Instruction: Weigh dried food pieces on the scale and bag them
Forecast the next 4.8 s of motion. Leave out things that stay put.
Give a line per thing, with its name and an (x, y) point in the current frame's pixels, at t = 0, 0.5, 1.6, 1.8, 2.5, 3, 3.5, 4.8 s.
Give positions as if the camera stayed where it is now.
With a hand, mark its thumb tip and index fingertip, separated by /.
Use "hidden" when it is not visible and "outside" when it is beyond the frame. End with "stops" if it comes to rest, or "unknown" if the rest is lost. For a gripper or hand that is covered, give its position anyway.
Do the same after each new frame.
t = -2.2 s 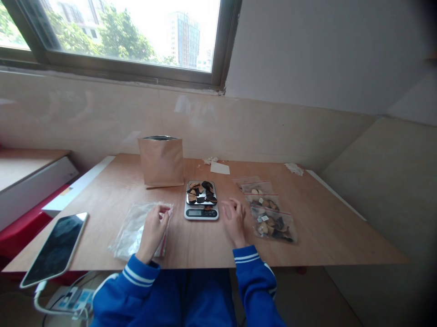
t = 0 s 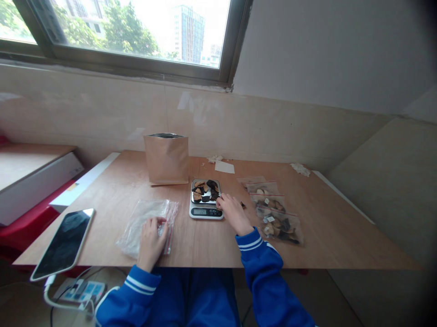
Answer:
clear zip bag: (147, 227) (147, 227) (147, 227) (147, 227) (147, 227) (147, 227) (149, 214) (178, 203)
left hand: (167, 224)/(165, 223) (167, 224)/(165, 224) (167, 224)/(165, 225) (167, 224)/(165, 225) (165, 226)/(162, 228) (164, 225)/(162, 231) (164, 218)/(163, 222) (173, 194)/(177, 199)
right hand: (223, 204)/(218, 209) (226, 207)/(225, 209) (224, 202)/(220, 203) (213, 192)/(209, 194) (238, 208)/(233, 204) (242, 208)/(237, 202) (236, 205)/(232, 203) (214, 200)/(209, 196)

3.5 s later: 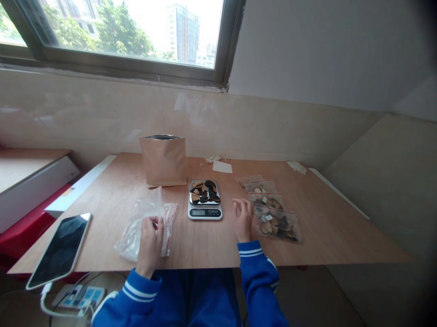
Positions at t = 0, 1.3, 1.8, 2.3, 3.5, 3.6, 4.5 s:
clear zip bag: (147, 216) (176, 204) (178, 204) (183, 196) (180, 198) (183, 198) (174, 202)
left hand: (163, 220)/(161, 223) (171, 195)/(175, 200) (173, 196)/(176, 200) (177, 195)/(180, 193) (174, 197)/(179, 199) (177, 197)/(180, 197) (166, 198)/(168, 205)
right hand: (234, 205)/(230, 202) (212, 199)/(207, 196) (212, 194)/(210, 193) (200, 180)/(196, 176) (207, 186)/(205, 187) (202, 181)/(200, 181) (194, 196)/(192, 192)

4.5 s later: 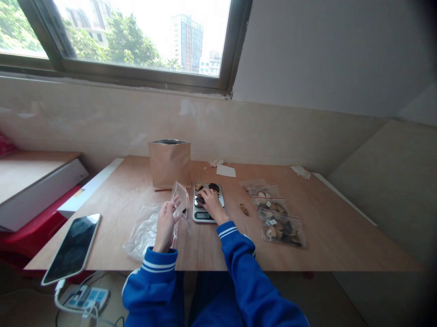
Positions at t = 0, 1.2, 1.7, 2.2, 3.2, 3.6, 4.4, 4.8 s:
clear zip bag: (180, 204) (181, 206) (180, 206) (183, 204) (185, 205) (185, 204) (190, 203) (196, 204)
batch of brown and black dried slices: (204, 195) (206, 190) (206, 190) (206, 189) (189, 194) (187, 203) (191, 204) (196, 207)
left hand: (173, 200)/(175, 208) (175, 203)/(177, 208) (174, 202)/(177, 208) (179, 202)/(179, 209) (181, 203)/(183, 204) (176, 202)/(177, 209) (183, 204)/(181, 211) (190, 204)/(191, 208)
right hand: (198, 200)/(197, 195) (198, 185)/(196, 179) (198, 188)/(199, 189) (201, 188)/(200, 190) (186, 184)/(185, 189) (194, 181)/(191, 181) (218, 188)/(215, 186) (204, 188)/(199, 188)

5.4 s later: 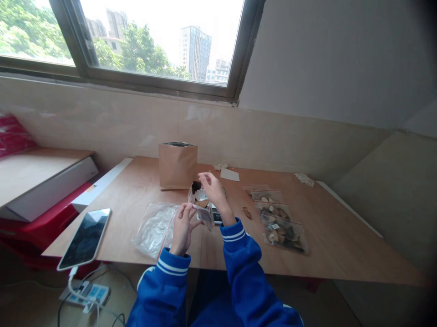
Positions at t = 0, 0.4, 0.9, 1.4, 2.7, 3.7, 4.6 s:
clear zip bag: (201, 208) (199, 206) (206, 207) (205, 218) (211, 220) (209, 218) (206, 220)
batch of brown and black dried slices: (202, 211) (199, 206) (209, 211) (205, 220) (211, 225) (209, 221) (206, 224)
left hand: (194, 204)/(191, 209) (190, 204)/(189, 208) (192, 208)/(196, 208) (199, 217)/(191, 203) (192, 203)/(196, 204) (186, 208)/(188, 209) (187, 207)/(186, 206)
right hand: (202, 174)/(199, 176) (212, 192)/(207, 189) (219, 205)/(212, 198) (222, 208)/(213, 203) (236, 207)/(226, 210) (237, 208)/(231, 208) (230, 209)/(225, 210)

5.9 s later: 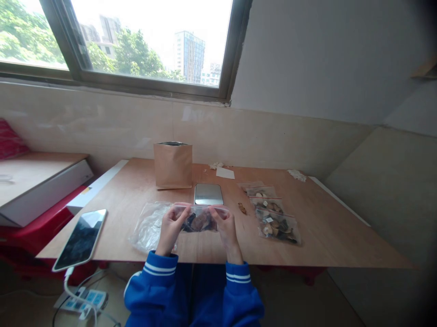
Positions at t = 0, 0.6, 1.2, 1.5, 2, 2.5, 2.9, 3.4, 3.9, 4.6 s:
clear zip bag: (200, 219) (198, 219) (197, 219) (197, 221) (199, 218) (196, 218) (212, 221) (241, 189) stops
batch of brown and black dried slices: (200, 222) (198, 222) (197, 222) (197, 224) (199, 220) (195, 221) (212, 224) (241, 192) stops
dark-edged dried slice: (242, 208) (242, 208) (242, 208) (242, 208) (242, 208) (242, 208) (242, 208) (242, 208) (235, 202) (214, 194)
left hand: (190, 208)/(190, 207) (195, 213)/(195, 213) (193, 211)/(194, 212) (195, 212)/(195, 211) (191, 209)/(194, 210) (181, 204)/(185, 206) (191, 207)/(197, 212) (179, 209)/(185, 212) (173, 205)/(178, 209) (160, 178)/(161, 169)
right hand: (209, 208)/(208, 209) (202, 212)/(199, 212) (204, 209)/(199, 212) (205, 209)/(198, 213) (206, 208)/(200, 212) (213, 209)/(208, 212) (232, 202)/(226, 210) (255, 175)/(255, 180) (233, 203)/(230, 200) (232, 206)/(226, 203)

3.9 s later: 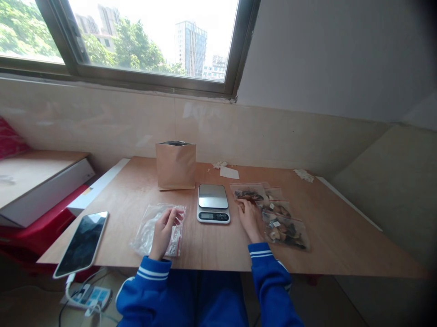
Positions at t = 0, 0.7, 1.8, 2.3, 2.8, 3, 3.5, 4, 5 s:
brown paper pouch: (176, 165) (176, 165) (176, 195) (180, 195) (179, 197) (179, 197) (181, 197) (183, 192) (184, 188)
dark-edged dried slice: (241, 205) (220, 197) (220, 197) (220, 197) (220, 197) (220, 197) (220, 197) (220, 197) hidden
handful of dried slices: hidden hidden hidden hidden hidden hidden hidden (197, 207) (218, 199)
left hand: (177, 210)/(182, 214) (163, 180)/(164, 171) (164, 204)/(166, 200) (173, 208)/(175, 205) (171, 209)/(174, 205) (169, 209)/(172, 205) (172, 207)/(175, 203) (180, 196)/(182, 193) (176, 188)/(177, 185)
right hand: (239, 206)/(236, 202) (237, 209)/(231, 205) (178, 219)/(173, 211) (164, 197)/(168, 188) unknown

